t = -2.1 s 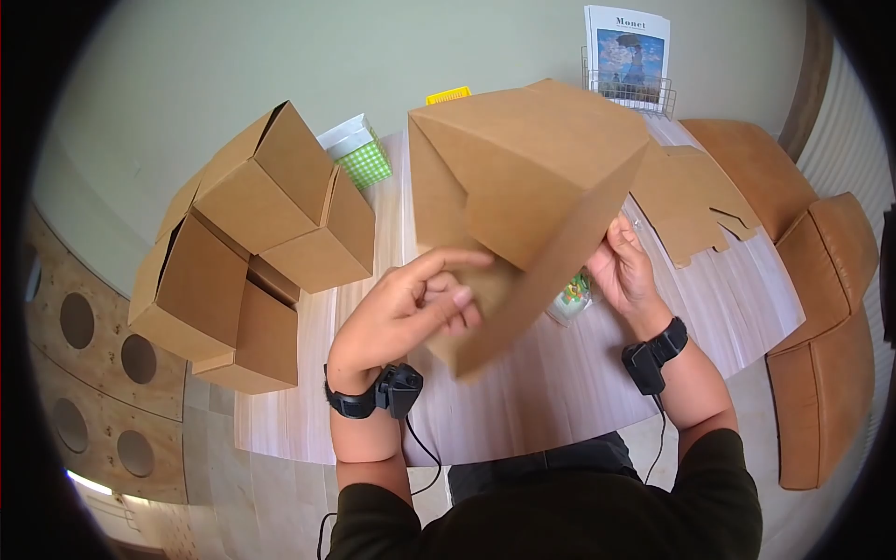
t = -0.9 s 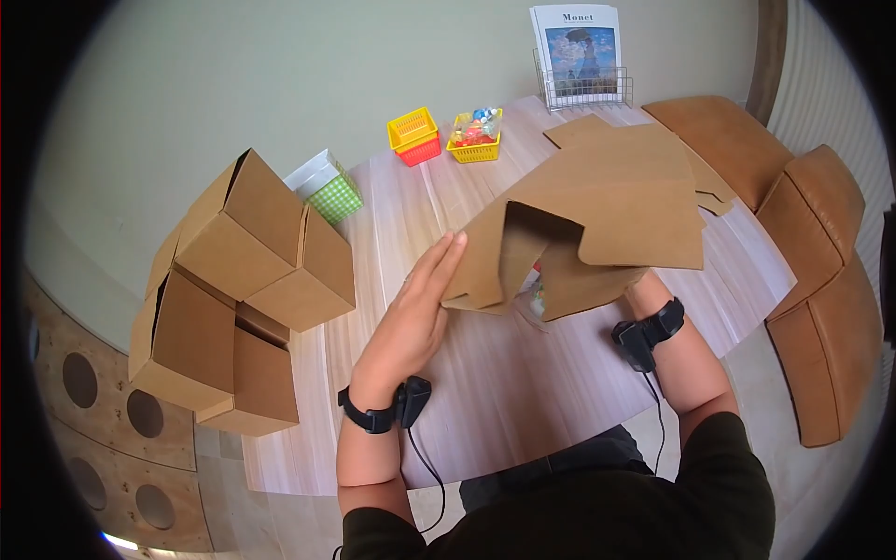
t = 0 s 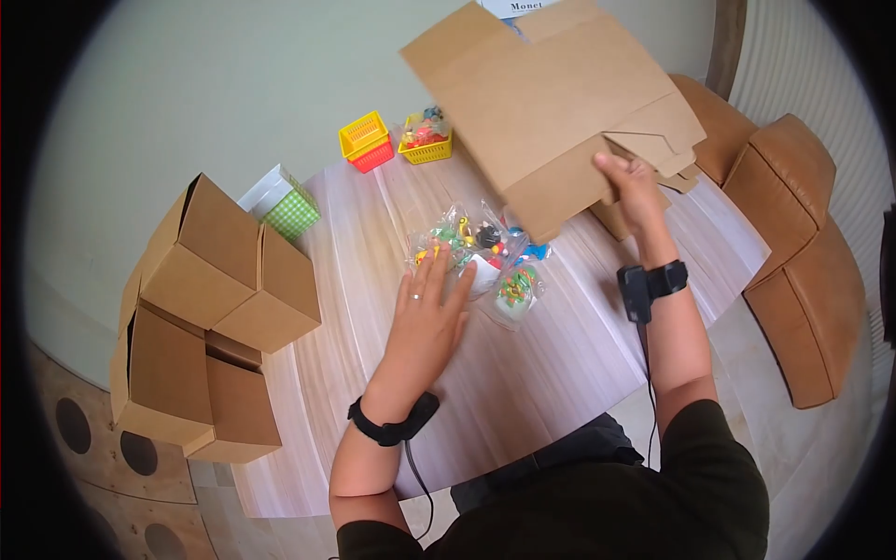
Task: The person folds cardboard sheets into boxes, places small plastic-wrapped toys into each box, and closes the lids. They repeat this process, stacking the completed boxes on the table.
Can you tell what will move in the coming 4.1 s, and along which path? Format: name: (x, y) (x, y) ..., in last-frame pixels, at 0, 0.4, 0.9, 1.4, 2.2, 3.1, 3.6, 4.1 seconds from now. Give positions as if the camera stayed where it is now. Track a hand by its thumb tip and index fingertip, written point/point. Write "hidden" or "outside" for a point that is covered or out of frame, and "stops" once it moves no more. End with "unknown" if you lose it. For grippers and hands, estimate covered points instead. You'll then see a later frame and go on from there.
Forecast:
brown cardboard box: (553, 112) (588, 160) (572, 164) (557, 173) stops
brown cardboard box: (200, 252) (200, 252) (200, 252) (201, 255) (212, 241) (420, 225) (394, 233) (378, 224)
left hand: (459, 315)/(473, 265) (424, 327)/(424, 280) (275, 277)/(249, 248) (154, 277)/(137, 286) (158, 291)/(158, 274) (358, 263)/(330, 242) (354, 253)/(318, 223) (348, 262)/(296, 228)
right hand: (595, 158)/(587, 160) (636, 165)/(640, 173) (663, 166)/(677, 155) (609, 167)/(602, 154) (226, 272)/(229, 208) (438, 212)/(462, 174) (432, 226)/(434, 183) (411, 277)/(385, 263)

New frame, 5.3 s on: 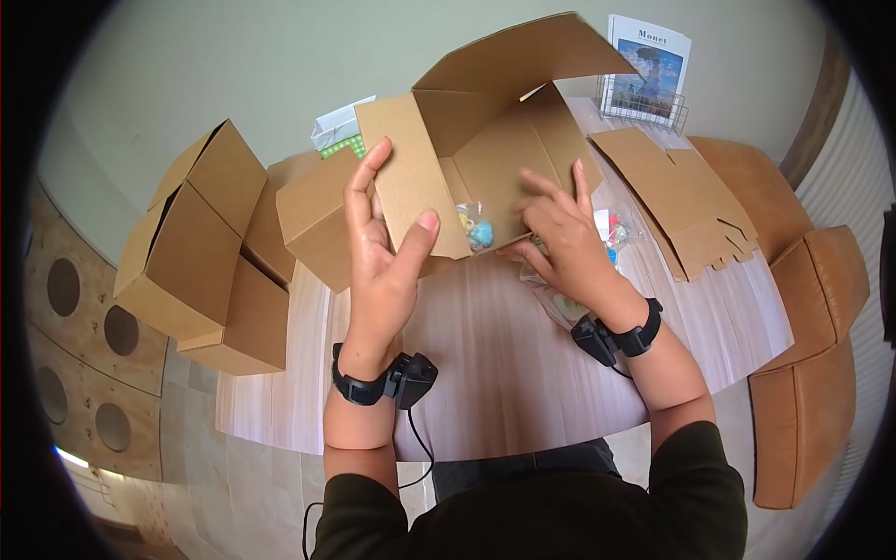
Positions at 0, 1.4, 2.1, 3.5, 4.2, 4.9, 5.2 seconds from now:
brown cardboard box: (483, 161) (487, 190) (595, 140) (579, 150) (596, 100) (684, 190) (682, 195)
plastic-wrapped light blue toy: (477, 230) hidden hidden hidden hidden (545, 210) (545, 210)
left hand: (423, 206)/(377, 140) (492, 271)/(435, 174) (440, 256)/(454, 213) (495, 282)/(519, 202) (512, 293)/(552, 218) (386, 232)/(389, 177) (303, 212)/(294, 170)
right hand: (510, 248)/(527, 228) (633, 174)/(587, 153) (652, 175)/(611, 165) (528, 234)/(561, 157) (583, 206)/(593, 149) (717, 229)/(726, 223) (734, 241)/(749, 234)

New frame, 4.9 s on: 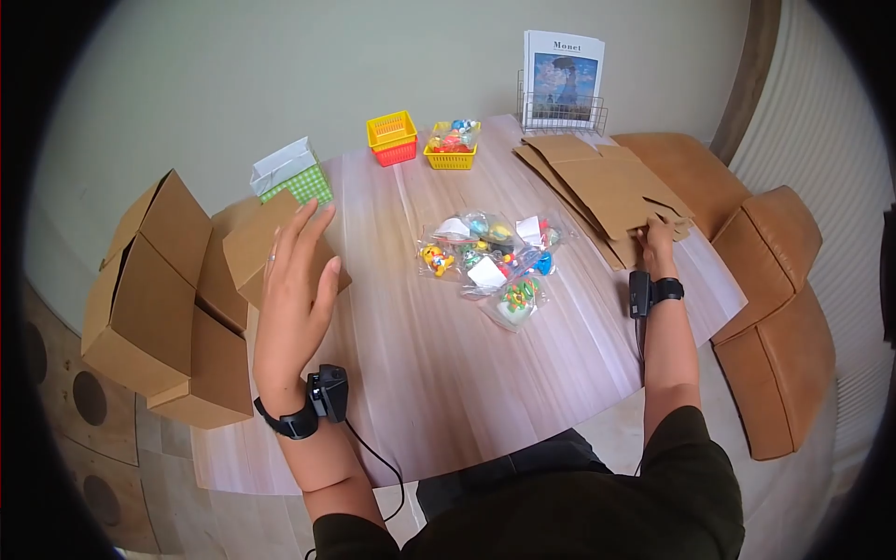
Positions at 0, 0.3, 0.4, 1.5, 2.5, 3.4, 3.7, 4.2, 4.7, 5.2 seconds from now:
brown cardboard box: (263, 249) (263, 249) (263, 249) (321, 262) (348, 241) (350, 228) (372, 212) (391, 183) (384, 214) (414, 209)
left hand: (330, 261)/(327, 210) (253, 251)/(241, 212) (220, 254)/(206, 225) (293, 247)/(289, 239) (366, 266)/(364, 242) (308, 232)/(278, 210) (301, 228)/(283, 197) (296, 227)/(279, 193) (359, 249)/(346, 224) (432, 411)/(453, 306)
right hand: (648, 215)/(656, 207) (666, 223)/(681, 213) (666, 210)/(680, 199) (374, 253)/(387, 209) (389, 294)/(373, 258) (389, 280)/(365, 243) (398, 273)/(380, 250) (477, 168)/(465, 167) (500, 164)/(463, 156) (527, 159)/(490, 157)

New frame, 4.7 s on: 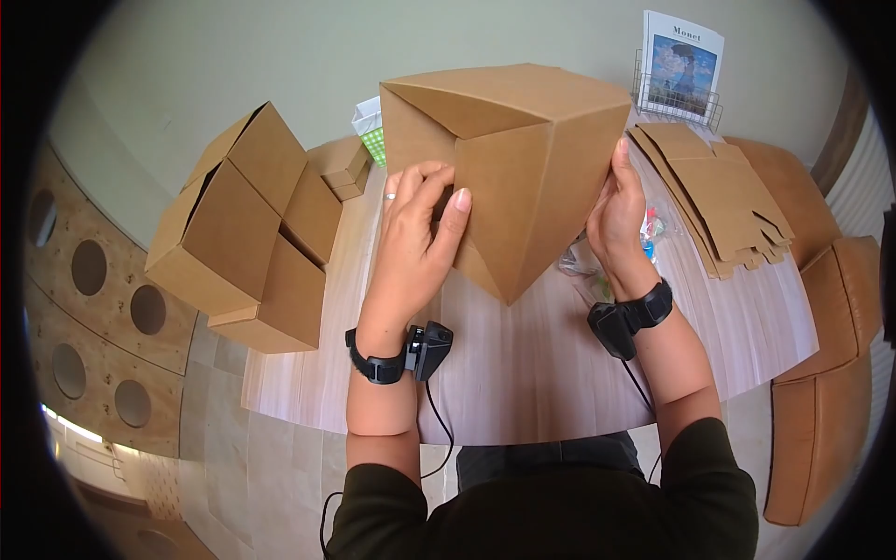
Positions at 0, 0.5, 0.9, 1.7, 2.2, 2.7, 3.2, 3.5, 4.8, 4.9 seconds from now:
brown cardboard box: (504, 168) (542, 166) (516, 183) (619, 187) (577, 132) (694, 120) (715, 190) stops
left hand: (472, 200)/(460, 172) (525, 388)/(568, 279) (481, 198)/(394, 133) (498, 260)/(540, 174) (524, 239)/(559, 173) (522, 259)/(539, 200) (461, 241)/(463, 192) (297, 190)/(287, 162) (143, 273)/(162, 272) (144, 271)/(171, 256)
right hand: (627, 140)/(588, 123) (653, 141)/(614, 131) (652, 144)/(606, 132) (711, 134)/(681, 114) (563, 189)/(533, 160) (732, 140)/(708, 140) (775, 225)/(766, 213) (800, 200)/(814, 205) (310, 238)/(317, 208) (301, 233)/(310, 205)

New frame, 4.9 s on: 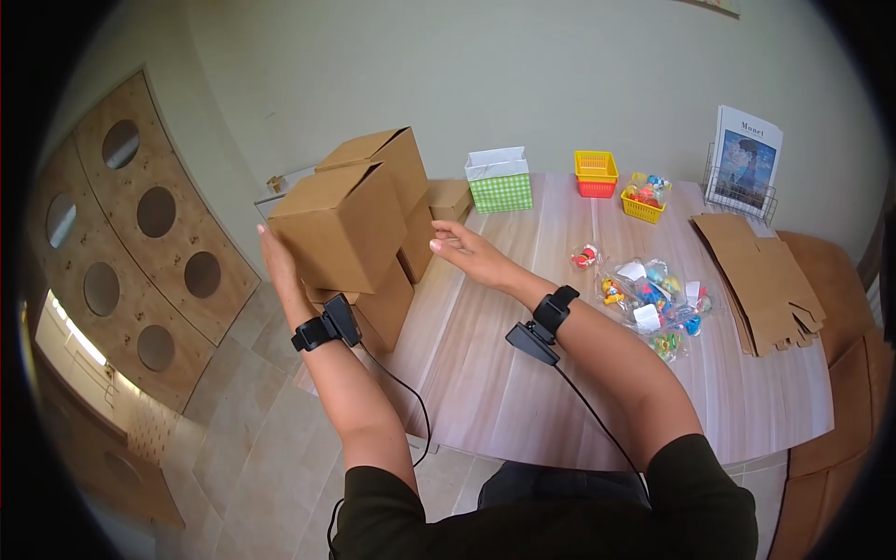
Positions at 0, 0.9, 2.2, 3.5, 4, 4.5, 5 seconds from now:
brown cardboard box: (339, 228) (583, 239) (584, 263) (570, 250) (597, 215) (600, 209) (588, 212)
left hand: (257, 227)/(283, 227) (527, 201)/(538, 186) (545, 246)/(552, 213) (498, 201)/(500, 177) (484, 192)/(482, 172) (564, 220)/(551, 195) (589, 234)/(564, 192)
right hand: (432, 243)/(435, 225) (615, 236)/(635, 212) (628, 275)/(605, 249) (608, 266)/(617, 254) (648, 230)/(647, 218) (671, 224)/(656, 216) (669, 228)/(648, 210)

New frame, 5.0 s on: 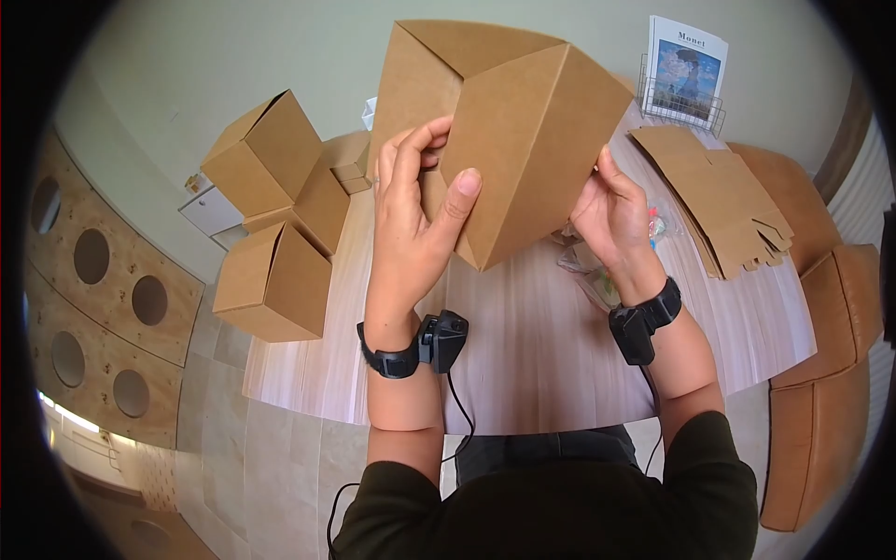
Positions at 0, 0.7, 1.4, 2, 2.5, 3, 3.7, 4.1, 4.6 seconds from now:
brown cardboard box: (497, 140) (507, 137) (520, 134) (517, 145) (544, 145) (561, 140) (667, 114) (610, 137) (737, 129)
left hand: (485, 172)/(446, 123) (345, 187)/(405, 142) (444, 165)/(350, 98) (413, 207)/(378, 160) (428, 206)/(407, 162) (436, 199)/(428, 163) (541, 212)/(586, 160) (557, 207)/(593, 164) (496, 197)/(505, 166)
right hand: (604, 147)/(573, 128) (632, 137)/(606, 112) (659, 159)/(621, 116) (561, 255)/(569, 224) (665, 161)/(635, 147) (708, 147)/(683, 128) (588, 192)/(632, 99) (610, 174)/(634, 109) (760, 197)/(761, 180)

